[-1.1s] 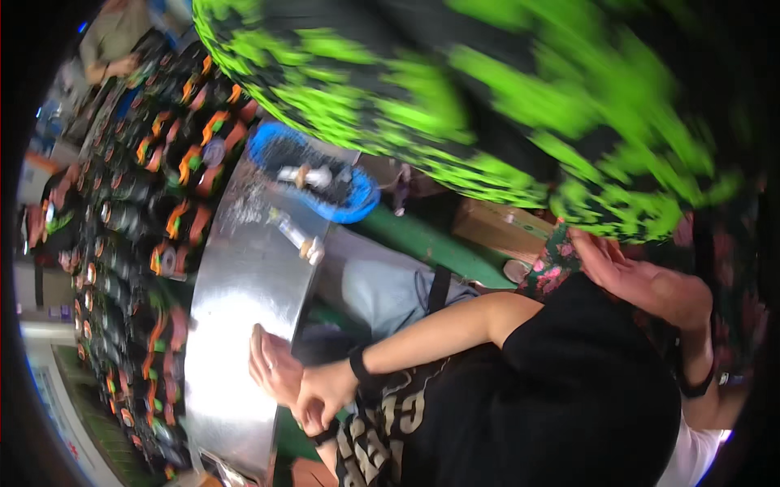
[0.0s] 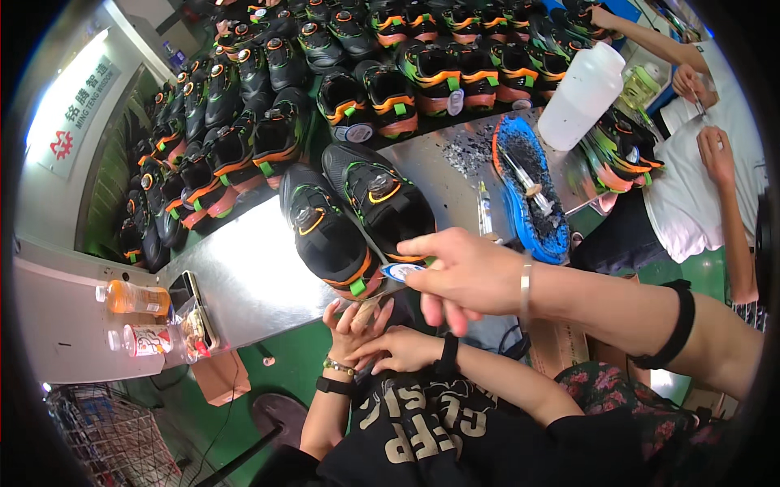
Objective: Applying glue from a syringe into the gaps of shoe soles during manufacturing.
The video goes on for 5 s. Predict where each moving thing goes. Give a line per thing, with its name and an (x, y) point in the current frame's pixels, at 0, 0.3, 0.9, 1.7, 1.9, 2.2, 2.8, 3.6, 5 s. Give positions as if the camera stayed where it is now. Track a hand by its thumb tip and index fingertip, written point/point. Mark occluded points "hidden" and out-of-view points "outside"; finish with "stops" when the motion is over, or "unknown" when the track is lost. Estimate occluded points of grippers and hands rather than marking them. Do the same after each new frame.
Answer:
glue syringe with yellow tip: (484, 213) (484, 213) (484, 212) (574, 197) (569, 218) (581, 223) (571, 240) (494, 247) (526, 297)
black, green and orange sneaker: (380, 201) (380, 201) (380, 201) (380, 201) (380, 201) (388, 205) (428, 266) (433, 262) (419, 274)
left hand: (376, 313)/(384, 303) (361, 306)/(370, 304) (362, 299)/(368, 303) (407, 262)/(429, 189) (406, 250)/(403, 236) (422, 250)/(421, 244) (462, 342)/(467, 339) (463, 349)/(481, 324) (456, 354)/(466, 339)
right hand: (377, 371)/(352, 359) (400, 344)/(382, 340) (480, 262)/(478, 222) (580, 209)/(569, 198) (567, 228)/(560, 220) (581, 233)/(573, 222) (616, 261)/(576, 268) (556, 243)/(514, 280) (571, 296)/(544, 327)

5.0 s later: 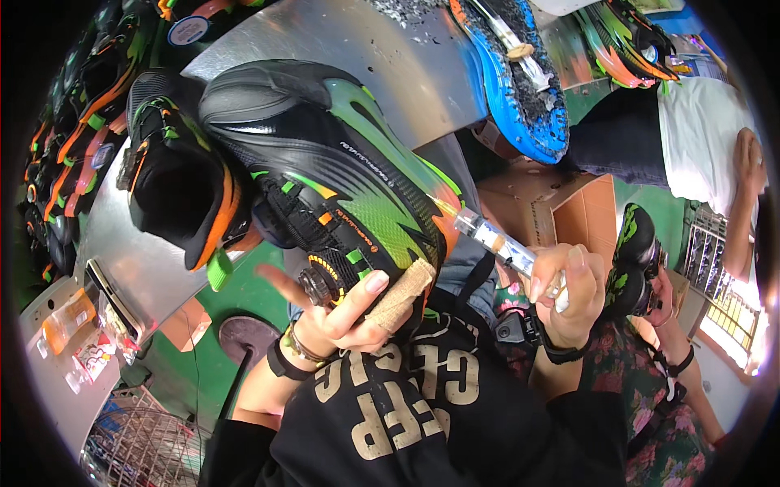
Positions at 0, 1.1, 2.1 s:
glue syringe with yellow tip: (506, 248) (491, 265) (524, 289)
black, green and orange sneaker: (335, 180) (324, 228) (378, 211)
left hand: (396, 304)/(408, 285) (425, 267)/(455, 277) (436, 282)/(410, 289)
right hand: (576, 251)/(527, 285) (542, 263)/(495, 299) (622, 313)/(540, 351)

